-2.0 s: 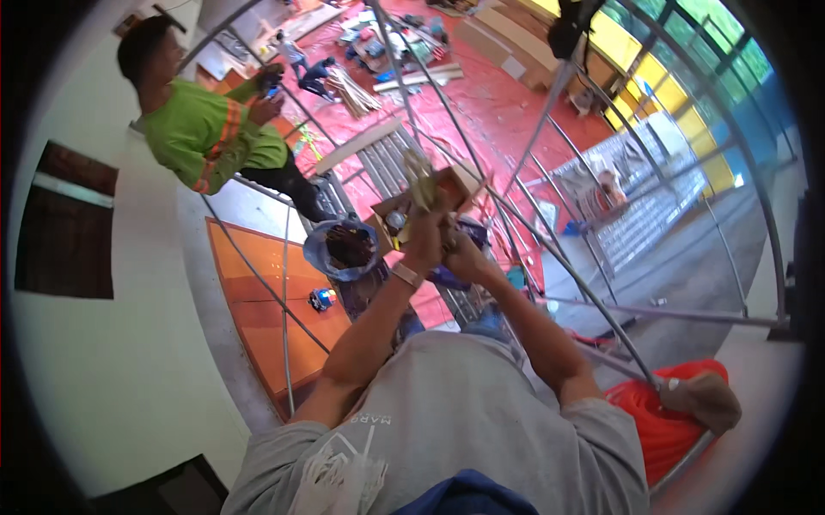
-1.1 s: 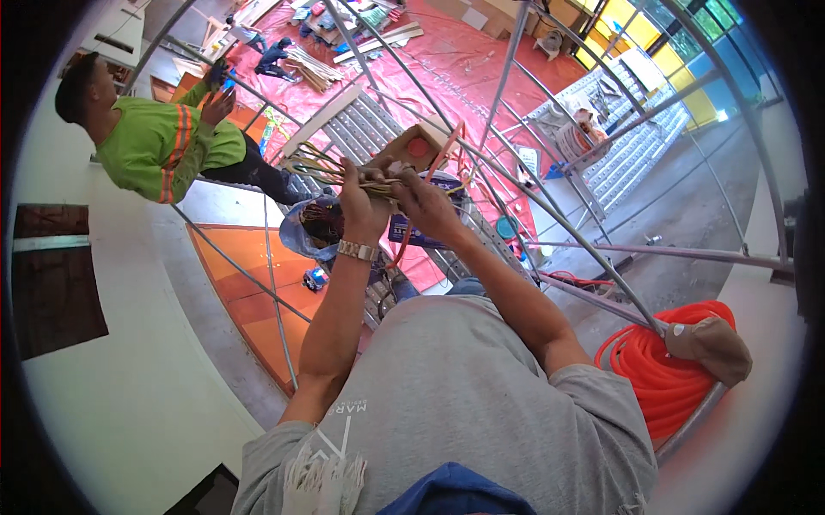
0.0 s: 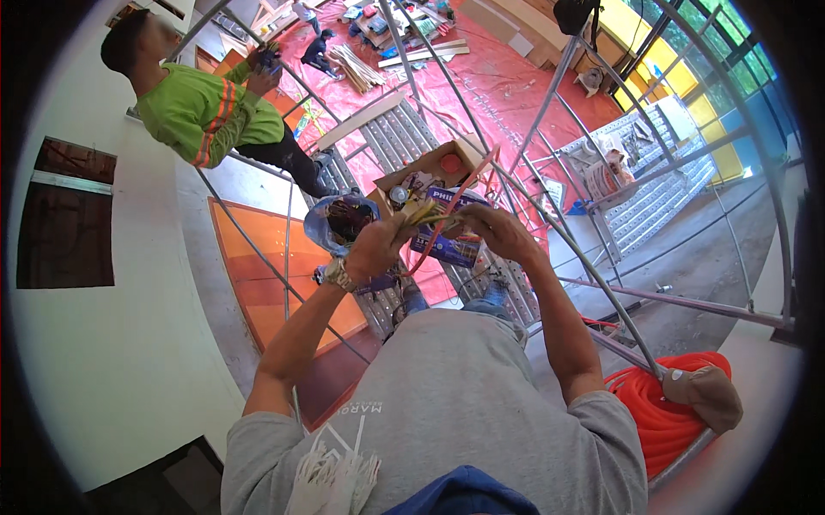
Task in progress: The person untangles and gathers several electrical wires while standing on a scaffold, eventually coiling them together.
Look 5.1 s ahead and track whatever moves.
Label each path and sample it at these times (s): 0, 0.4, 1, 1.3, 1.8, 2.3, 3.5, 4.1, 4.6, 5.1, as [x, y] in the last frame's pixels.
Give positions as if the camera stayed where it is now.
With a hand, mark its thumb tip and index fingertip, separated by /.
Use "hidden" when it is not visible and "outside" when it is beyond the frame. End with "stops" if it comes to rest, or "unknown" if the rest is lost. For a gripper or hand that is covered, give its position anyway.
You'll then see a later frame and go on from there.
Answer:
folded yellow-green wire bundle: [428, 216] [425, 216] [441, 211] [423, 211] [444, 224] [421, 208] [429, 220] [468, 240] [440, 191] [452, 204]
left hand: [414, 228]/[408, 220] [393, 225]/[387, 215] [439, 236]/[436, 226] [419, 213]/[408, 210] [440, 231]/[436, 238] [410, 204]/[411, 215] [425, 231]/[422, 222] [451, 252]/[463, 236] [442, 208]/[436, 199] [454, 229]/[446, 203]
right hand: [467, 222]/[462, 210] [468, 236]/[461, 227] [447, 222]/[446, 220] [449, 245]/[447, 237] [464, 215]/[455, 208] [447, 242]/[441, 221] [456, 235]/[449, 230] [452, 216]/[435, 216] [441, 209]/[436, 200] [452, 195]/[445, 195]

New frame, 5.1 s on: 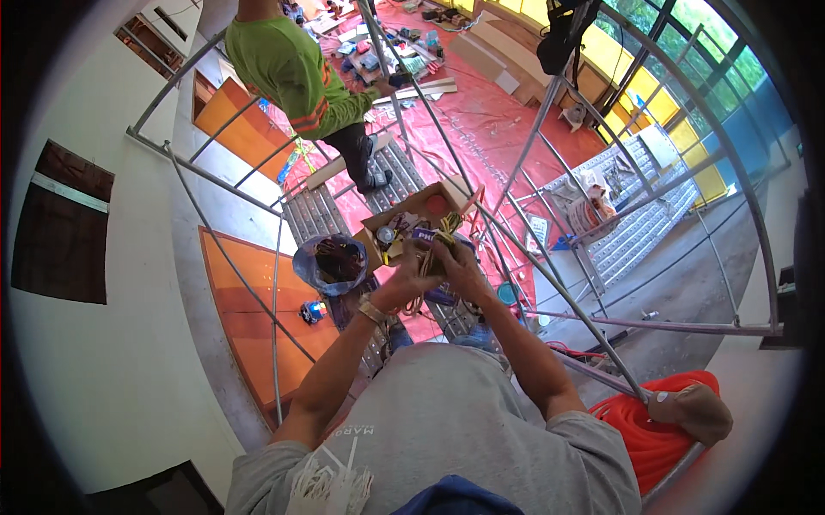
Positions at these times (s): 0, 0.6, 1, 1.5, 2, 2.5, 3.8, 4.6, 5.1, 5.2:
folded yellow-green wire bundle: [436, 247] [426, 269] [427, 257] [442, 250] [435, 253] [450, 266] [442, 262] [448, 280] [439, 254] [436, 252]
left hand: [438, 271]/[431, 246] [409, 287]/[435, 327] [430, 286]/[422, 295] [437, 277]/[421, 268] [414, 284]/[432, 289] [429, 290]/[427, 283] [436, 295]/[427, 290] [435, 303]/[430, 297] [415, 283]/[432, 292] [416, 285]/[432, 293]
right hand: [436, 239]/[430, 239] [436, 237]/[416, 250] [426, 254]/[424, 266] [435, 250]/[429, 257] [432, 254]/[421, 258] [428, 269]/[434, 294] [431, 282]/[429, 268] [442, 283]/[438, 294] [436, 267]/[429, 267] [435, 266]/[426, 266]

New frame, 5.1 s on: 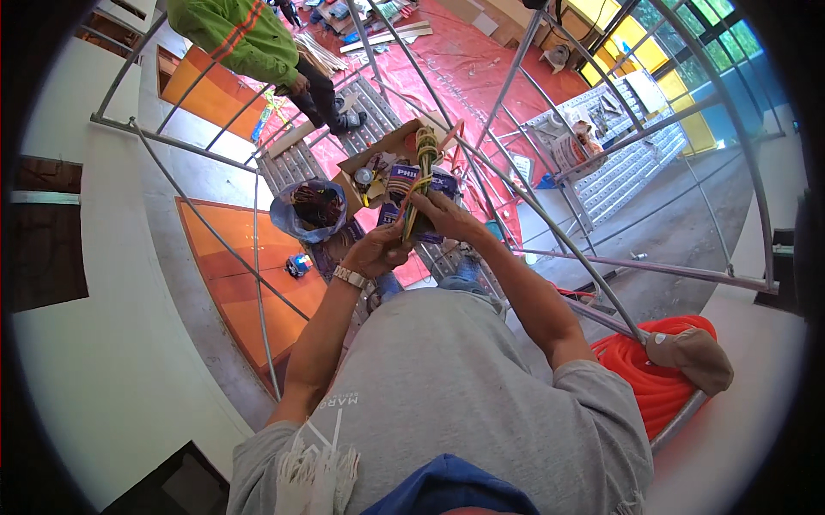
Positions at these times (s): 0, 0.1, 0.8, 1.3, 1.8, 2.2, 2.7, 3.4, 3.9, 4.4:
folded yellow-green wire bundle: [419, 184] [415, 182] [420, 185] [419, 201] [406, 194] [418, 181] [399, 169] [380, 187] [393, 182] [365, 190]
left hand: [395, 217]/[414, 225] [396, 219]/[414, 226] [416, 221]/[410, 215] [406, 227]/[397, 225] [393, 231]/[408, 229] [389, 233]/[405, 233] [396, 232]/[410, 228] [403, 232]/[399, 218] [411, 235]/[401, 223] [381, 198]/[382, 191]
right hand: [416, 198]/[409, 199] [415, 197]/[405, 199] [410, 199]/[409, 197] [406, 208]/[402, 215] [432, 222]/[409, 211] [435, 213]/[400, 197] [416, 211]/[390, 184] [382, 209]/[384, 200] [404, 205]/[406, 198] [396, 210]/[401, 187]

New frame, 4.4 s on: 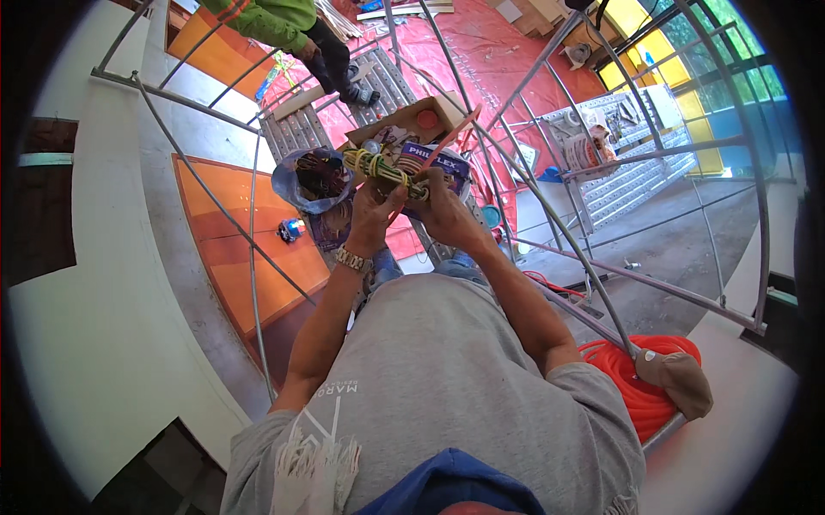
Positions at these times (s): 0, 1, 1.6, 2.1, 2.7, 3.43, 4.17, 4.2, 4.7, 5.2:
folded yellow-green wire bundle: [384, 171] [395, 190] [391, 214] hidden hidden hidden hidden hidden hidden hidden
orange corrugated conduit piece: [447, 140] [447, 140] [447, 140] [447, 140] [447, 140] [415, 153] [432, 161] [432, 160] [474, 166] [491, 172]
orange corrugated conduit piece: hidden hidden hidden [348, 305] [348, 305] [348, 305] [348, 305] [348, 305] [365, 275] [395, 225]
bunch of loose black, green and yellow wires: hidden hidden hidden hidden hidden [366, 156] [373, 249] [373, 248] [388, 233] [339, 173]
left hand: [402, 182]/[402, 174] [409, 186]/[413, 189] [368, 250]/[375, 254] [325, 298]/[330, 302] [338, 257]/[338, 253] [464, 170]/[471, 174] [380, 269]/[350, 253] [380, 265]/[348, 249] [399, 223]/[393, 216] [350, 169]/[348, 168]
right hand: [415, 196]/[423, 172] [424, 205]/[421, 193] [395, 227]/[404, 227] [358, 192]/[361, 193] [467, 233]/[461, 232] [408, 184]/[408, 190] [469, 154]/[462, 162] [471, 154]/[463, 161] [515, 147]/[504, 151] [525, 155]/[521, 155]

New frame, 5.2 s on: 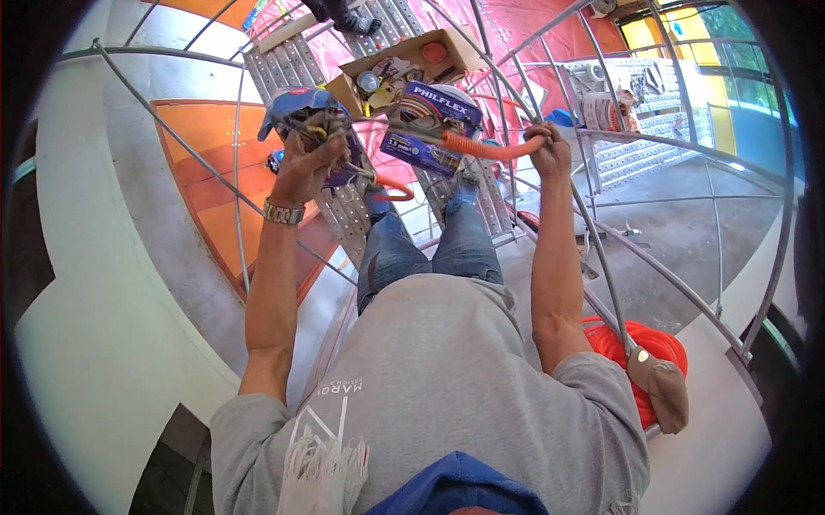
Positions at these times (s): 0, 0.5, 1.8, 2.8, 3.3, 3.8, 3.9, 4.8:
orange corrugated conduit piece: [522, 149] [533, 79] [497, 56] [476, 31] [448, 42] [436, 56] [413, 63] [421, 37]
orange corrugated conduit piece: [397, 189] [403, 226] [462, 220] [541, 211] [538, 273] [608, 304] [633, 294] [632, 234]
bunch of loose black, green and yellow wires: [330, 133] [316, 58] [355, 100] [309, 63] [252, 98] [207, 145] [192, 143] [233, 116]
left hand: [343, 135]/[341, 131] [311, 50]/[307, 81] [363, 105]/[376, 110] [312, 53]/[313, 61] [253, 81]/[259, 77] [219, 87]/[228, 84] [205, 96]/[214, 92] [194, 80]/[203, 105]
right hand: [553, 117]/[548, 117] [428, 160]/[408, 148] [415, 177]/[419, 138] [517, 190]/[503, 194] [510, 248]/[508, 273] [585, 278]/[577, 282] [624, 271]/[617, 279] [624, 235]/[625, 235]

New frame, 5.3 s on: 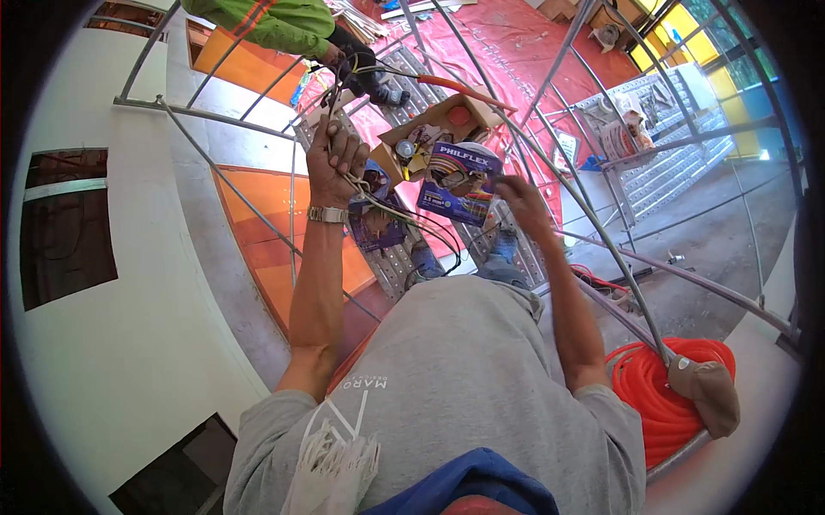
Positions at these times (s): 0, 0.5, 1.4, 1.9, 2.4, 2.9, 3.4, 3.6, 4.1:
orange corrugated conduit piece: [467, 90] [464, 93] [473, 100] [493, 131] [526, 154] [523, 138] [491, 173] [490, 168] [487, 153]
bunch of loose black, green and yellow wires: [348, 161] [362, 175] [376, 189] [397, 206] [417, 185] [402, 173] [341, 193] [311, 193] [251, 245]
left hand: [320, 115]/[333, 130] [337, 132]/[344, 148] [360, 138]/[372, 155] [375, 171]/[414, 176] [402, 206]/[413, 210] [376, 199]/[388, 198] [344, 199]/[354, 188] [306, 201]/[322, 181] [263, 236]/[270, 232]
right hand: [504, 186]/[498, 178] [392, 172]/[378, 179] [405, 230]/[402, 222] [402, 186]/[398, 185] [467, 132]/[470, 127] [492, 151]/[498, 140] [398, 195]/[388, 173] [363, 206]/[358, 181] [329, 252]/[318, 220]

